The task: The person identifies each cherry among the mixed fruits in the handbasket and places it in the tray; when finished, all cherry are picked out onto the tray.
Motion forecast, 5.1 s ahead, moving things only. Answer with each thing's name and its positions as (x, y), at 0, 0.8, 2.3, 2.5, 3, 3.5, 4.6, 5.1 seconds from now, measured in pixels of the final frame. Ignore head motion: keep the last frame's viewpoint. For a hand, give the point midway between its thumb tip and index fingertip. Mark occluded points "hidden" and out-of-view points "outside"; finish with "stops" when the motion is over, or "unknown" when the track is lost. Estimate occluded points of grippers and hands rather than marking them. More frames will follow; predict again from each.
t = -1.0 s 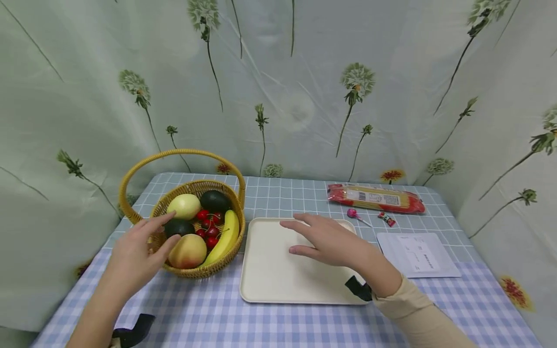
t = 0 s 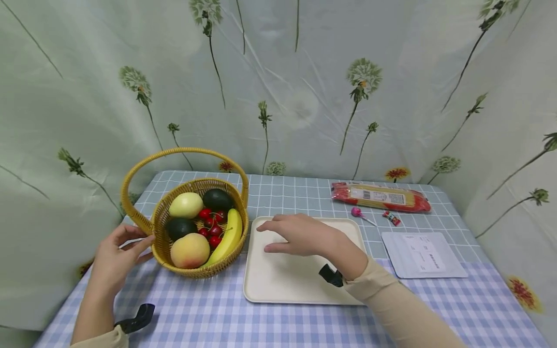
red cherry: (205, 213) (205, 213) hidden hidden (198, 221) (200, 217) (238, 220) (258, 225)
right hand: (259, 243) (218, 238) (195, 228) (196, 230) (191, 224) (192, 222) (232, 224) (253, 230)

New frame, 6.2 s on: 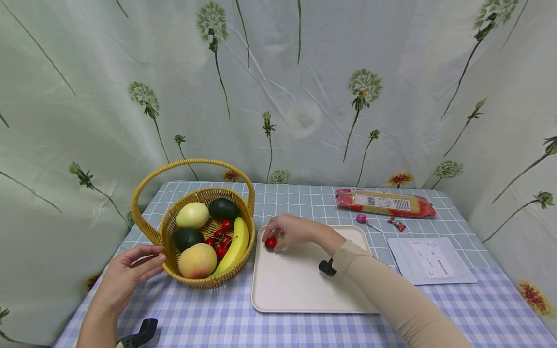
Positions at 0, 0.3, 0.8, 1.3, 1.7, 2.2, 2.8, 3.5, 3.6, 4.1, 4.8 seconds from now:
right hand: (268, 249) (267, 248) (268, 248) (264, 248) (261, 239) (232, 235) (209, 231) (206, 234) (207, 235) (209, 236) (214, 238)

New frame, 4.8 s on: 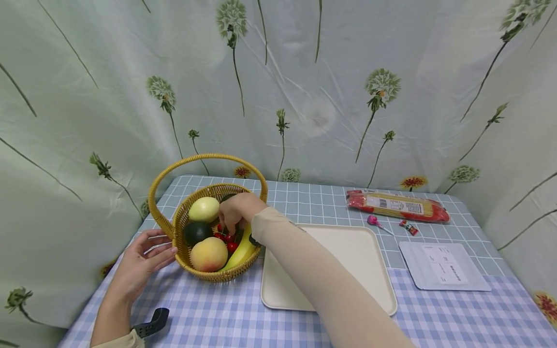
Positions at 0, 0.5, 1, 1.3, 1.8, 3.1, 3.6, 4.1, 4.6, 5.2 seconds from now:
red cherry: hidden hidden (228, 218) (231, 219) (242, 222) (299, 231) (297, 238) stops
right hand: (226, 233) (227, 233) (225, 229) (224, 227) (237, 229) (294, 236) (292, 245) (292, 247) (292, 246) (289, 231)

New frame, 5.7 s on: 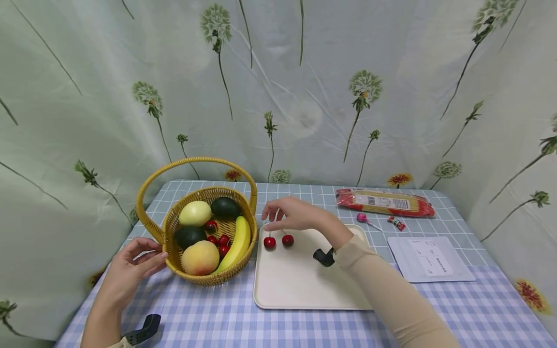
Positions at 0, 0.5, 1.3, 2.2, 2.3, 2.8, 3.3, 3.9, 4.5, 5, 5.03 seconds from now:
red cherry: (224, 240) (224, 240) hidden hidden hidden hidden (215, 236) (219, 233) (227, 231) (238, 231) (240, 231)
right hand: (261, 227) (232, 233) (210, 244) (212, 249) (212, 250) (212, 251) (212, 246) (213, 240) (221, 238) (232, 235) (233, 235)

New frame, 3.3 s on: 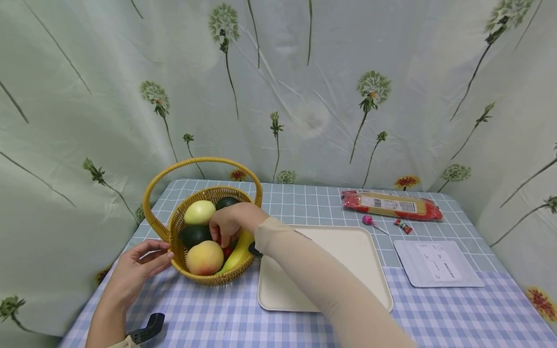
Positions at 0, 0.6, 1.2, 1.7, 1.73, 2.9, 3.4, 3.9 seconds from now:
red cherry: (220, 236) (224, 233) (232, 232) (244, 231) (245, 231) (300, 225) (313, 231) (313, 237)
right hand: (217, 246) (218, 240) (226, 238) (237, 236) (238, 235) (295, 229) (308, 235) (309, 242)

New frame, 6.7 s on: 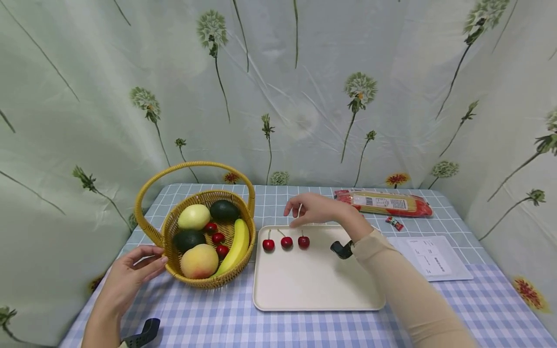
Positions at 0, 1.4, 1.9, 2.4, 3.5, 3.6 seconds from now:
right hand: (286, 225) (209, 229) (202, 225) (196, 233) (207, 243) (207, 241)

